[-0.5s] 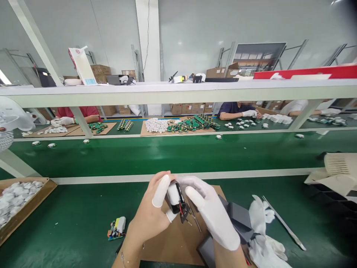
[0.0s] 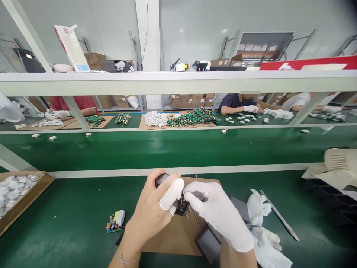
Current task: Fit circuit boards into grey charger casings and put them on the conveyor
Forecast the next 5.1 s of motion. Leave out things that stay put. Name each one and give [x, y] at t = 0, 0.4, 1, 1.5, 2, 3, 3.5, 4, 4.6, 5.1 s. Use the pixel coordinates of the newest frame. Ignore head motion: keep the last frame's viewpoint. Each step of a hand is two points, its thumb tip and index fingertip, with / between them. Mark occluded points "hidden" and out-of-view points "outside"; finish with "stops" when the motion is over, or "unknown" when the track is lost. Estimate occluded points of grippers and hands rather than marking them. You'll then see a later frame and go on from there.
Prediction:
grey charger casing with circuit board: [174, 194] [180, 199] [181, 197] [179, 197] [178, 196] [177, 198] [177, 195] [174, 193] [172, 193] [170, 194]
left hand: [164, 195]/[183, 179] [169, 200]/[188, 186] [169, 201]/[187, 185] [170, 199]/[186, 181] [168, 201]/[186, 184] [167, 198]/[180, 178] [173, 199]/[182, 172] [173, 199]/[179, 172] [170, 199]/[179, 173] [160, 193]/[171, 175]
right hand: [188, 194]/[188, 204] [194, 199]/[202, 207] [194, 194]/[197, 203] [191, 192]/[185, 195] [179, 197]/[171, 179] [173, 184]/[167, 169] [180, 180]/[169, 173] [182, 176]/[168, 169] [171, 197]/[172, 162] [181, 194]/[180, 200]

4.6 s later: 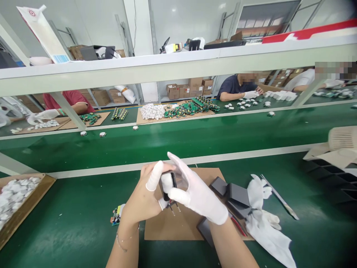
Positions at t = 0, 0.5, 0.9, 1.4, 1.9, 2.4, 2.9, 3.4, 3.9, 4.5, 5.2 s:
grey charger casing with circuit board: [168, 186] [168, 186] [172, 187] [179, 189] [174, 184] [177, 175] [206, 179] [206, 184] [182, 163] [165, 148] [163, 156]
left hand: [168, 192]/[174, 165] [158, 186]/[167, 168] [160, 188]/[175, 174] [168, 189]/[185, 176] [160, 190]/[175, 171] [175, 182]/[166, 151] [178, 187]/[184, 166] [181, 189]/[183, 162] [147, 158]/[162, 153] [159, 144]/[155, 141] [153, 154]/[150, 152]
right hand: [168, 190]/[168, 154] [179, 186]/[178, 192] [182, 184]/[184, 193] [184, 176]/[183, 180] [180, 184]/[182, 191] [215, 166]/[207, 171] [190, 170]/[189, 180] [213, 163]/[202, 159] [221, 157]/[209, 148] [218, 157]/[205, 152] [213, 159]/[203, 155]

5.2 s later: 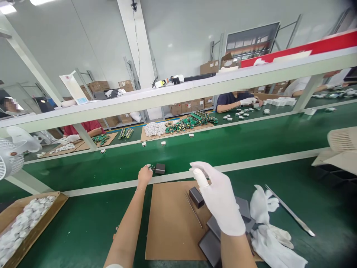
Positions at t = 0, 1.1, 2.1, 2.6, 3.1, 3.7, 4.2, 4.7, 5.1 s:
grey charger casing with circuit board: [160, 169] [171, 169] [190, 173] [161, 153] [152, 169] stops
empty grey charger casing: [196, 197] [196, 197] [196, 197] [196, 197] [196, 197] [196, 197] [200, 198] [169, 183] [164, 192]
empty grey charger casing: [243, 208] [243, 208] [243, 208] [243, 208] [243, 208] [243, 208] [243, 208] [215, 190] [166, 192]
left hand: [155, 169]/[152, 167] [163, 157]/[161, 154] [177, 187]/[184, 172] [163, 157]/[160, 155] [156, 164]/[152, 162] [148, 179]/[153, 170] [198, 206]/[202, 197] [173, 186]/[169, 185] [171, 200]/[164, 184]
right hand: [196, 169]/[190, 166] [176, 179]/[179, 165] [183, 182]/[184, 173] [209, 169]/[213, 151] [201, 177]/[197, 162] [205, 174]/[199, 163] [236, 189]/[227, 180] [211, 190]/[212, 188] [171, 189]/[177, 189]

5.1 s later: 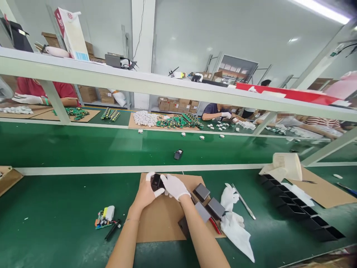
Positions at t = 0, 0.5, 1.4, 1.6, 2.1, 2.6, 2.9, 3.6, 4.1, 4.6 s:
empty grey charger casing: [155, 182] [161, 185] [154, 184] [151, 184] [152, 185] [152, 185] [152, 185] [147, 187] stops
empty grey charger casing: [160, 182] [163, 184] [153, 186] [150, 186] [146, 184] stops
empty grey charger casing: [201, 192] [199, 190] [170, 191] [163, 190] [163, 190] [163, 190] [163, 190] [157, 187] [159, 185] [159, 185]
empty grey charger casing: [216, 208] [216, 208] [216, 208] [216, 208] [214, 205] [202, 185] [180, 187] [162, 184] [166, 185] [166, 185]
empty grey charger casing: [202, 213] [202, 213] [202, 213] [202, 213] [202, 213] [202, 213] [202, 213] [201, 213] [200, 214] [198, 201]
left hand: [161, 189]/[155, 174] [166, 191]/[168, 183] [157, 183]/[160, 176] [155, 181]/[156, 174] [150, 174]/[154, 174] [150, 175]/[154, 173] [151, 175]/[154, 174] [148, 176]/[153, 177] [144, 171]/[150, 172] [143, 173]/[149, 174]
right hand: [163, 179]/[167, 180] [194, 182]/[197, 179] [168, 199]/[166, 182] [170, 185]/[170, 171] [219, 214]/[212, 198] [206, 192]/[199, 174] [183, 194]/[176, 176] [160, 196]/[155, 182] [199, 213]/[193, 195] [202, 206]/[197, 192]

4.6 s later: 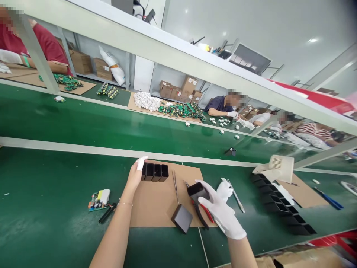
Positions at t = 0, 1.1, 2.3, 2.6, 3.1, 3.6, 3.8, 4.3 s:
empty grey charger casing: [197, 192] [172, 171] stops
empty grey charger casing: [182, 219] [178, 213] [177, 181] [181, 182] [177, 171] [178, 173] [182, 174] [184, 175]
right hand: [201, 198]/[197, 183] [180, 226]/[178, 202] [180, 190]/[182, 191] [178, 183]/[184, 172] [173, 177]/[170, 160] [173, 182]/[174, 162] [178, 182]/[177, 163] [181, 183]/[180, 166]

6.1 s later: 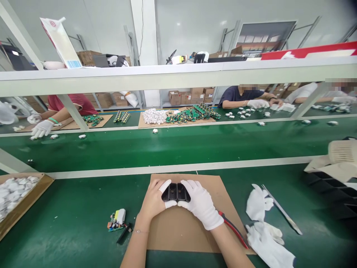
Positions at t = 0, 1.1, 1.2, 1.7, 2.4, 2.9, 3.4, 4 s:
empty grey charger casing: [165, 194] [162, 193] [161, 197] [155, 224] [150, 214] [144, 212] [141, 191] [147, 190]
empty grey charger casing: [187, 194] [188, 195] [188, 195] [188, 195] [188, 194] [196, 206] [200, 218] [193, 215]
left hand: [174, 200]/[172, 181] [162, 202]/[163, 187] [161, 207]/[163, 195] [149, 236]/[155, 222] [153, 223]/[151, 214] [149, 214]/[147, 212] [137, 201]/[143, 194] [145, 197]/[149, 194]
right hand: [179, 201]/[181, 182] [197, 186]/[198, 171] [198, 185]/[199, 171] [200, 183]/[198, 175] [185, 201]/[184, 185] [196, 216]/[194, 188] [209, 230]/[197, 209] [194, 223]/[189, 207]

